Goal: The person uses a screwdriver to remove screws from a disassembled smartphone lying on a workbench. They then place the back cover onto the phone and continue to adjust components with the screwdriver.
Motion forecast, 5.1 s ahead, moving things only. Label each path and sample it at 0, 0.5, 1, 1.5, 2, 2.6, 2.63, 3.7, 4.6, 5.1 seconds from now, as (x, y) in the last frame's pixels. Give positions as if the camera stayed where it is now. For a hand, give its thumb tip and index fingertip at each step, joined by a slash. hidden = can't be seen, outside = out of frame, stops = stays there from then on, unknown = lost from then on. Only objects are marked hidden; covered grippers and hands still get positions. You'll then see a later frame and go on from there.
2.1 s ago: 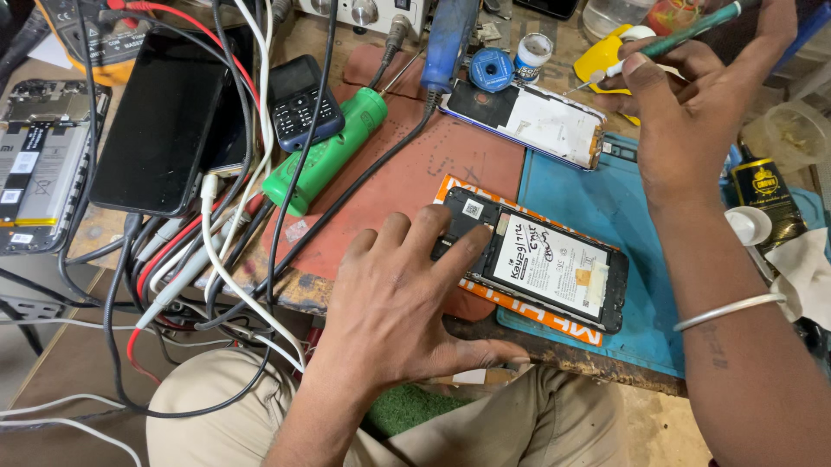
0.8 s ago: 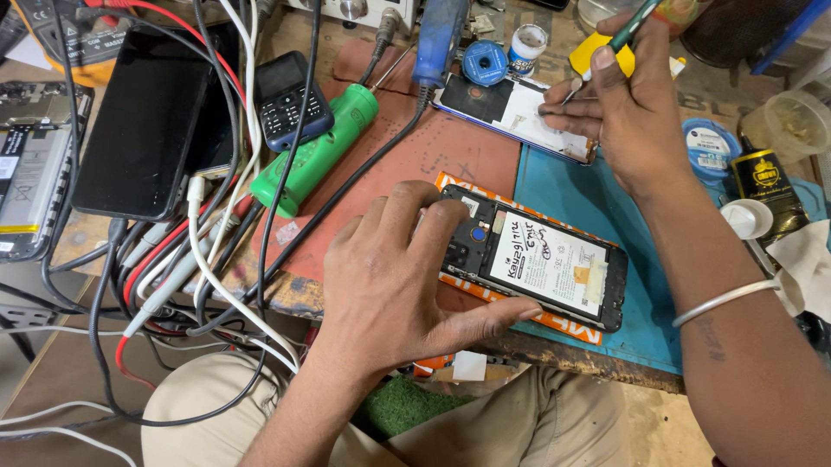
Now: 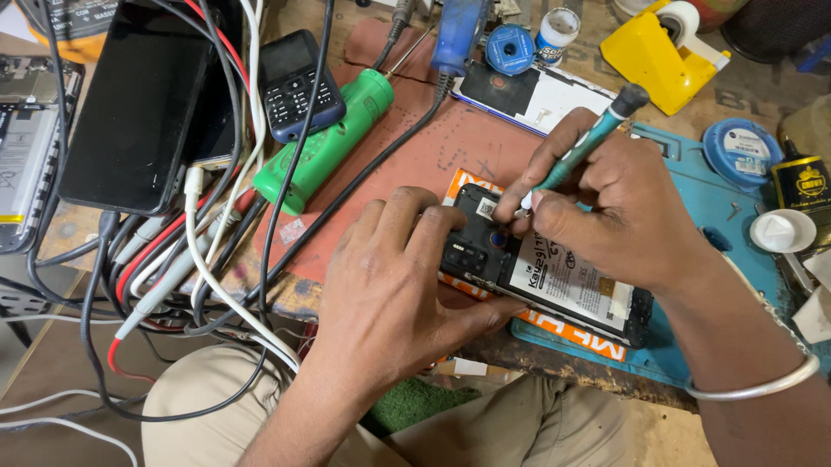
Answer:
green precision screwdriver: (576, 154) (561, 160) (622, 48) (609, 46) (604, 46) (612, 88) (606, 95) (594, 120) (603, 121) (618, 123)
tiny metal phone part: hidden hidden hidden hidden hidden (486, 169) (485, 184) (465, 204) (468, 224) (525, 209)
left hand: (513, 309)/(453, 226) (510, 307)/(453, 221) (510, 301)/(472, 213) (514, 304)/(468, 220) (512, 306)/(470, 224) (470, 235)/(453, 201) (467, 234)/(452, 203) (447, 237)/(452, 218) (453, 244)/(451, 233) (508, 299)/(464, 245)
right hand: (539, 205)/(540, 179) (533, 206)/(531, 183) (558, 103)/(611, 69) (544, 111)/(592, 65) (544, 115)/(591, 70) (528, 163)/(588, 116) (522, 172)/(582, 123) (505, 211)/(557, 153) (499, 212)/(569, 156) (545, 194)/(594, 150)

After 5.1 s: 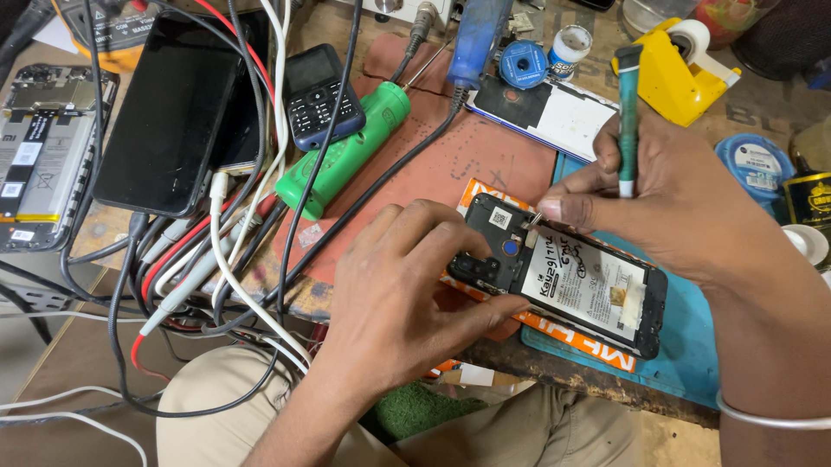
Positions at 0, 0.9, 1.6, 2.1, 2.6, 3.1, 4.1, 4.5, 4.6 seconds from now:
green precision screwdriver: (628, 136) (588, 149) (600, 141) (589, 135) (591, 134) (597, 132) (603, 127) (603, 125) (611, 120)
tiny metal phone part: (535, 219) (523, 236) hidden hidden hidden hidden hidden hidden hidden
left hand: (517, 308)/(474, 253) (523, 327)/(514, 240) (523, 329)/(510, 240) (524, 327)/(510, 243) (524, 328)/(508, 243) (523, 327)/(493, 228) (520, 282)/(496, 209) (515, 237)/(510, 212) (500, 227)/(499, 208)
right hand: (555, 205)/(604, 162) (541, 226)/(573, 186) (563, 189)/(587, 172) (556, 166)/(566, 134) (554, 163)/(568, 132) (562, 159)/(575, 129) (566, 156)/(577, 127) (562, 158)/(579, 122) (573, 146)/(587, 113)

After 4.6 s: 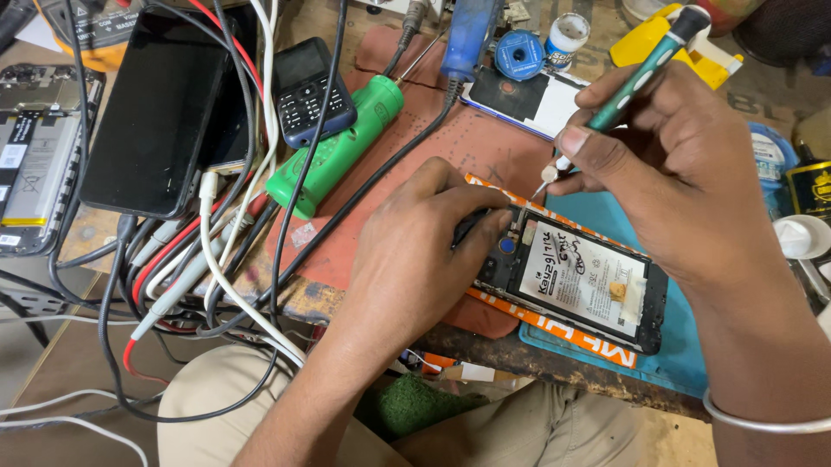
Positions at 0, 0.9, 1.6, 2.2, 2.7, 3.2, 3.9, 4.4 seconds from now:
green precision screwdriver: (610, 110) (595, 145) (591, 147) (697, 59) (674, 62) (663, 61) (575, 127) (572, 127)
left hand: (499, 221)/(498, 202) (507, 285)/(515, 223) (514, 312)/(508, 239) (526, 321)/(514, 231) stops
right hand: (572, 138)/(586, 104) (536, 208)/(575, 173) (530, 220)/(571, 174) (663, 80)/(696, 56) (660, 90)/(758, 6) (639, 90)/outside (554, 141)/(614, 50) (553, 145)/(613, 53)

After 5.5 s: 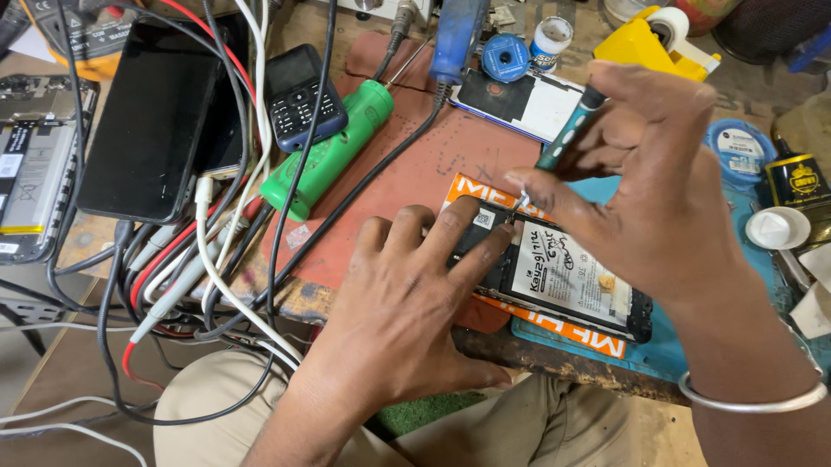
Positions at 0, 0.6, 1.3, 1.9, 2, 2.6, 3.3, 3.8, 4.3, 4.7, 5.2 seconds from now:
green precision screwdriver: (558, 145) (557, 146) (551, 146) (551, 141) (551, 141) (564, 116) (522, 156) (556, 137) (634, 240) (585, 222) (556, 214)
left hand: (505, 384)/(506, 225) (502, 380)/(499, 231) (497, 382)/(497, 234) (498, 381)/(495, 232) (501, 381)/(498, 231) (465, 380)/(489, 257) (475, 388)/(525, 286) (483, 410)/(543, 310) (459, 338)/(435, 246) (436, 304)/(395, 292) (457, 304)/(401, 293)
right hand: (526, 186)/(609, 77) (524, 184)/(607, 72) (521, 201)/(592, 71) (535, 200)/(604, 67) (539, 198)/(614, 70) (532, 164)/(637, 19) (503, 205)/(567, 69) (535, 180)/(619, 40) (597, 268)/(739, 177) (552, 251)/(687, 169) (522, 240)/(650, 162)

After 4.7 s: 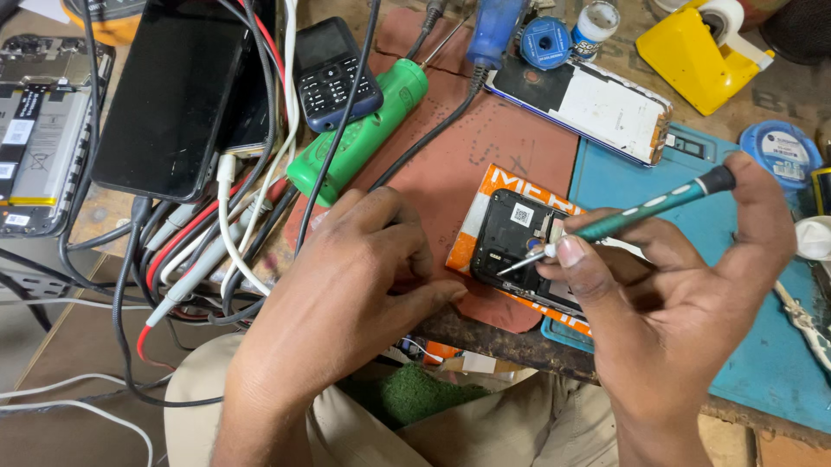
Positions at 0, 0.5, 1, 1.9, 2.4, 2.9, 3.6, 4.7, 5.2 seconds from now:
green precision screwdriver: (614, 222) (585, 212) (588, 224) (544, 227) (553, 218) (539, 216) (544, 217) (718, 77) (659, 132)
left hand: (454, 299)/(413, 285) (475, 299)/(418, 285) (475, 294)/(416, 284) (480, 290)/(503, 233) (486, 289)/(493, 240) (486, 287)/(493, 237) (482, 284)/(492, 232) (481, 286)/(485, 235) (541, 333)/(541, 228)
right hand: (577, 250)/(729, 172) (546, 238)/(692, 163) (541, 250)/(698, 191) (524, 257)/(599, 166) (511, 247)/(608, 155) (524, 243)/(619, 150) (537, 261)/(633, 171) (700, 107)/(813, 20) (620, 170)/(771, 68)

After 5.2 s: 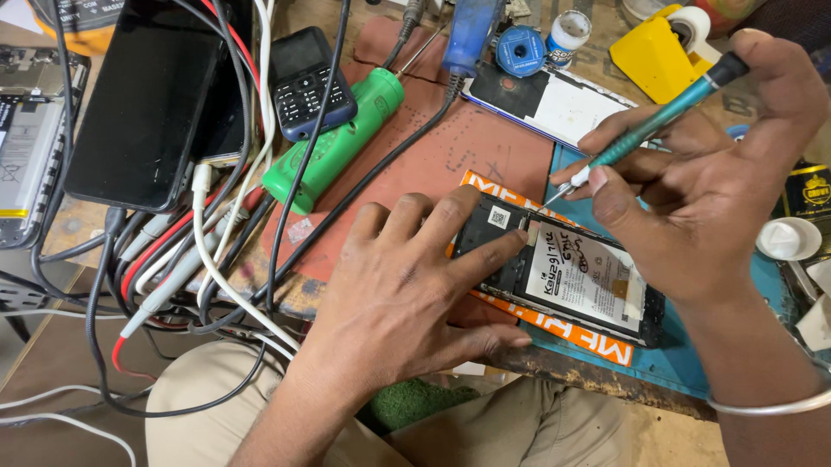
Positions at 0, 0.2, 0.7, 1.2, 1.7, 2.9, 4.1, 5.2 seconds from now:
green precision screwdriver: (632, 137) (620, 142) (613, 149) (591, 158) (592, 166) (674, 94) outside (733, 291)
opened black smartphone with handwritten white battery: (560, 269) (557, 269) (557, 269) (557, 269) (557, 269) (557, 269) (546, 268) (497, 264)
left hand: (523, 336)/(521, 232) (524, 338)/(514, 230) (521, 339)/(512, 234) (526, 341)/(518, 232) (488, 359)/(509, 236) (505, 375)/(509, 234) (578, 412)/(584, 261) (540, 397)/(553, 303)
right hand: (598, 174)/(734, 76) (587, 179)/(703, 88) (587, 186)/(681, 88) (562, 208)/(671, 103) (556, 198)/(680, 112) (629, 147)/(740, 92) outside/(830, 164) (689, 288)/outside

